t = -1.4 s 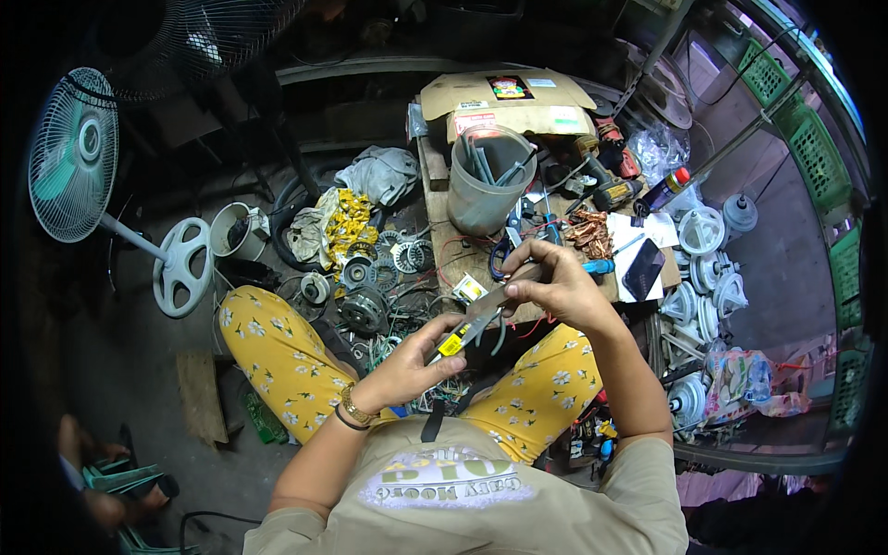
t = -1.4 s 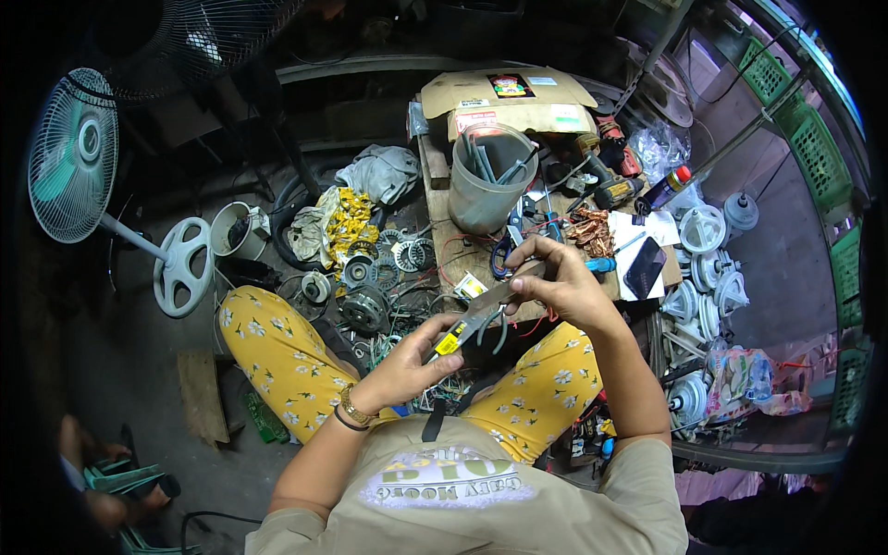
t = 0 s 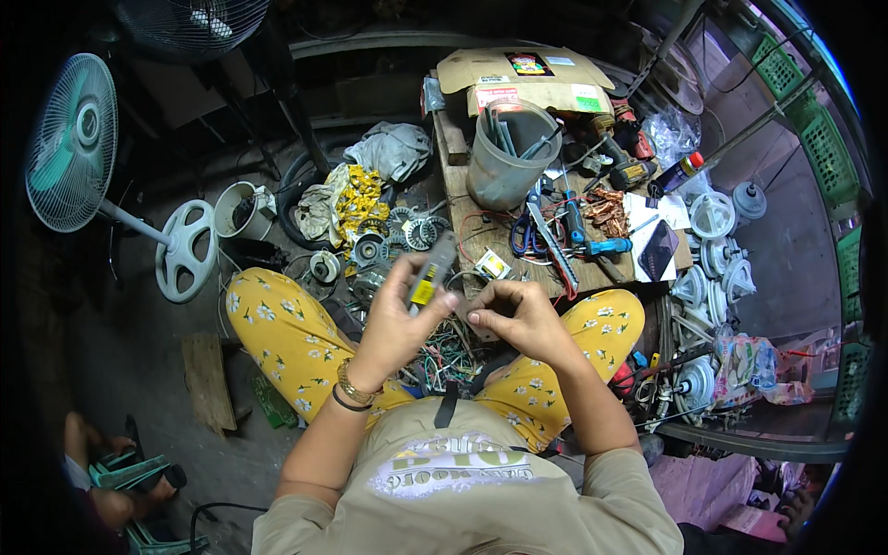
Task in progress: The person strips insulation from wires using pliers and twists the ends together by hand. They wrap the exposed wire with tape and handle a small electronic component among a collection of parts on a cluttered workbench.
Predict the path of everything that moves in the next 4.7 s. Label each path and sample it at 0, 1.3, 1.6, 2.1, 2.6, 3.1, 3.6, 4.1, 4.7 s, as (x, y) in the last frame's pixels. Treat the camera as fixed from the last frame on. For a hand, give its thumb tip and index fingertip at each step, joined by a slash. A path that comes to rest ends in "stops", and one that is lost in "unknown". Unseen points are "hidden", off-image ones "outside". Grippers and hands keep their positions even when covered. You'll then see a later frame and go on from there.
gray blade case with yellow label: (430, 275) (413, 290) (407, 290) (407, 286) (420, 251) (393, 253) (402, 256) (432, 280) (433, 275)
long snap-off blade: (470, 316) (537, 266) (529, 255) (509, 257) (479, 260) (452, 266) (457, 278) (476, 261) (449, 248)
red and silver utility knife: (551, 248) (551, 248) (551, 248) (557, 234) (527, 289) (528, 302) (507, 292) (534, 436) (478, 249)
left hand: (448, 295)/(434, 264) (422, 297)/(428, 289) (427, 302)/(424, 290) (433, 298)/(425, 291) (452, 259)/(442, 247) (427, 248)/(407, 240) (444, 262)/(426, 254) (436, 293)/(429, 272) (447, 287)/(440, 265)
right hand: (470, 318)/(475, 312) (545, 258)/(550, 252) (531, 252)/(535, 244) (552, 245)/(560, 233) (512, 298)/(518, 276) (508, 312)/(515, 288) (469, 293)/(470, 290) (524, 261)/(537, 248) (465, 230)/(470, 185)

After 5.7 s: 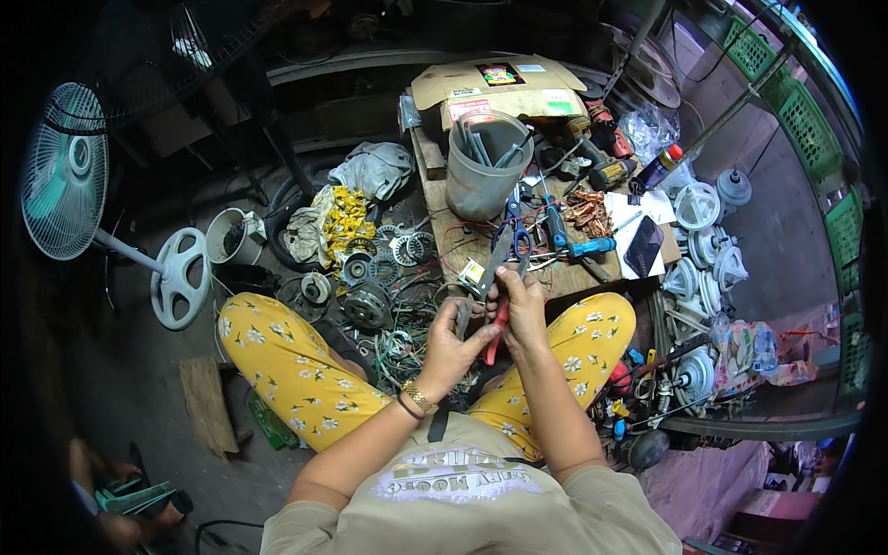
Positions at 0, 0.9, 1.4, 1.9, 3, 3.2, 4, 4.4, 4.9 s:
gray blade case with yellow label: (462, 319) (455, 331) (454, 331) (449, 335) (443, 332) (446, 335) (452, 329) stops
long snap-off blade: (495, 261) (536, 239) (540, 239) (533, 245) (529, 250) (533, 256) (533, 257) (533, 266) (538, 265)
left hand: (496, 329)/(481, 311) (471, 337)/(475, 325) (471, 340)/(477, 331) (467, 341)/(473, 330) (473, 339)/(468, 334) (476, 341)/(471, 336) (481, 336)/(475, 332) (488, 337)/(480, 332) (491, 335)/(483, 329)
right hand: (501, 268)/(500, 271) (543, 250)/(540, 246) (543, 248)/(541, 248) (535, 256)/(534, 257) (520, 260)/(520, 272) (524, 266)/(521, 274) (535, 257)/(524, 260) (535, 268)/(526, 271) (541, 261)/(540, 271)

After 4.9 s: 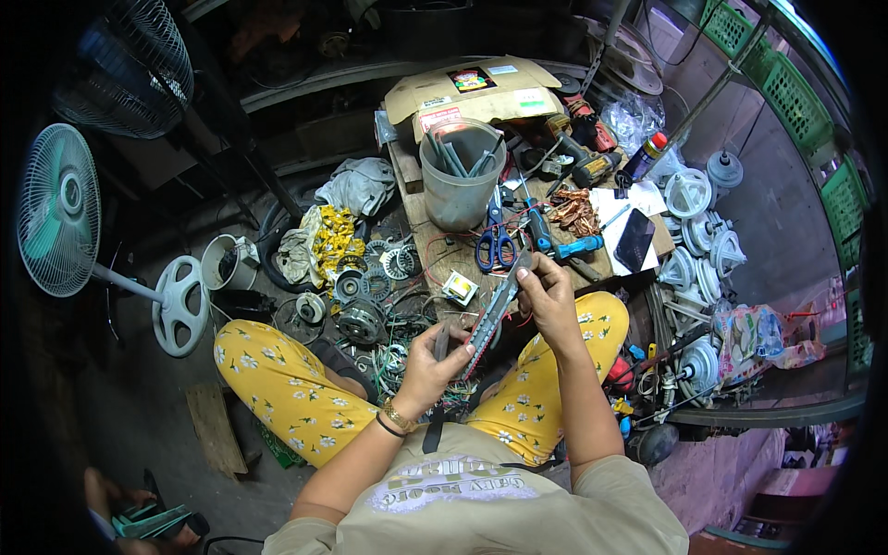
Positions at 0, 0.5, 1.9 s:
gray blade case with yellow label: (441, 344) (443, 346) (468, 319)
left hand: (474, 347)/(466, 342) (476, 351)/(469, 345) (499, 328)/(489, 309)
right hand: (520, 268)/(519, 278) (525, 279)/(520, 286) (505, 316)/(507, 304)

